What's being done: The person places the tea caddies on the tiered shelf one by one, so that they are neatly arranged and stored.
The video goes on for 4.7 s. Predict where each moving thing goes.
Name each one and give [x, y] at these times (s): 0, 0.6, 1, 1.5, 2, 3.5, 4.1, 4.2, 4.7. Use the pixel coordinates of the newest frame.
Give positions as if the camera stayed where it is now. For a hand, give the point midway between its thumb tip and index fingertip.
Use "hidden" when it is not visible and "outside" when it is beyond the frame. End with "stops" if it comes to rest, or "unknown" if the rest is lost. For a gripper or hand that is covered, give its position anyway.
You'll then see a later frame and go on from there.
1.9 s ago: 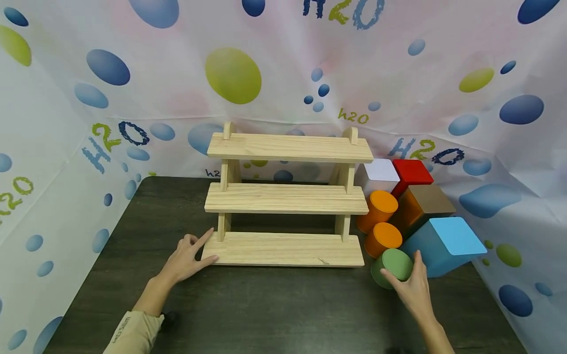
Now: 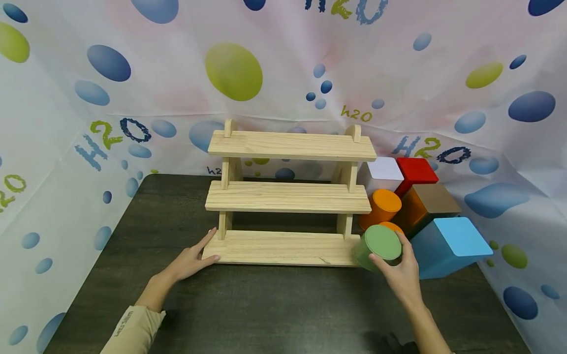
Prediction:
green round tea caddy: [378, 247] [318, 233] [287, 230] [260, 230] [243, 234] [238, 239] stops
right hand: [383, 243] [319, 228] [288, 224] [259, 224] [243, 228] [237, 234] [246, 236] [248, 237] [271, 238]

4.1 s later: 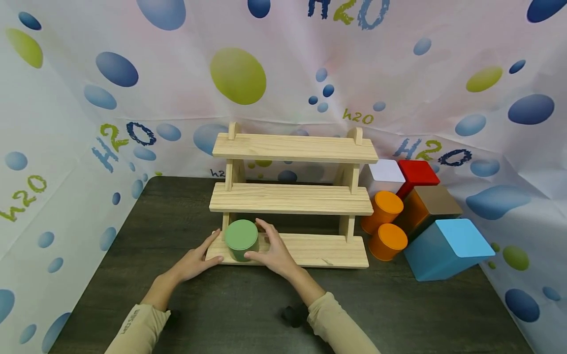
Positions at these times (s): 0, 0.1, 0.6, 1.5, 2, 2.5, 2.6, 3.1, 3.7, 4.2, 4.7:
right hand: [250, 237] [251, 238] [275, 238] [345, 238] [382, 241] [398, 243] [398, 242] [397, 238] [396, 238] [398, 239] [402, 238]

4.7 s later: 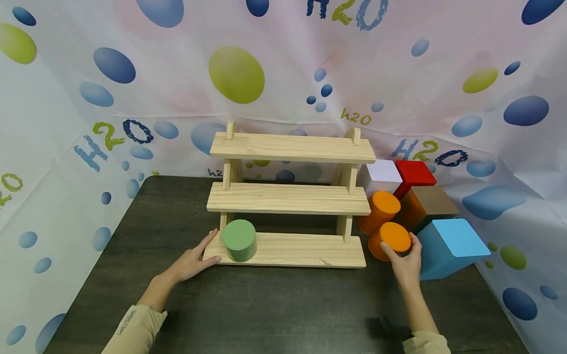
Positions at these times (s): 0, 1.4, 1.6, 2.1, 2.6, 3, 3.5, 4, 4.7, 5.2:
short orange round tea caddy: [390, 241] [341, 232] [329, 233] [305, 236] [291, 238] [282, 239] stops
right hand: [399, 238] [346, 229] [333, 229] [307, 234] [292, 235] [284, 236] [281, 238] [280, 237] [312, 227] [340, 223]

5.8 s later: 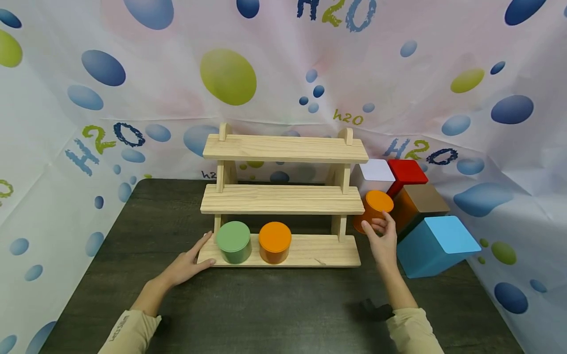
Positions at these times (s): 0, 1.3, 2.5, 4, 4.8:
tall orange round tea caddy: [375, 210] [374, 211] [380, 217] [347, 232] [324, 235]
right hand: [373, 216] [382, 205] [389, 212] [355, 226] [331, 228]

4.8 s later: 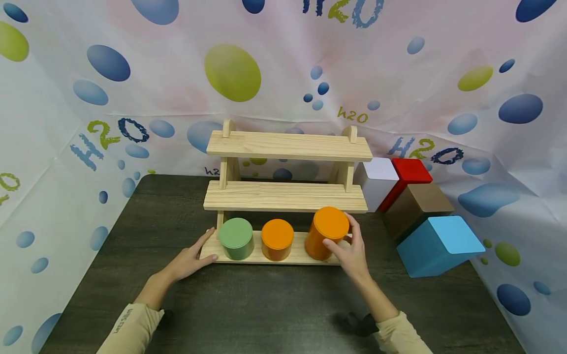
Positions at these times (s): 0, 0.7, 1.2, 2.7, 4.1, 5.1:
right hand: [334, 227] [328, 228] [327, 229] [416, 213] [467, 244] [475, 243]

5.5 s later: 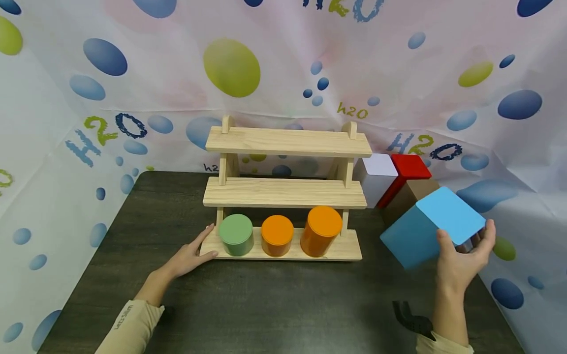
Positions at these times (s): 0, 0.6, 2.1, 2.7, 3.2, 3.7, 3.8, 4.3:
light blue rectangular tea caddy: [432, 227] [401, 193] [294, 158] [253, 164] [243, 167] [237, 165] stops
right hand: [467, 225] [424, 188] [315, 145] [270, 146] [259, 146] [252, 140] stops

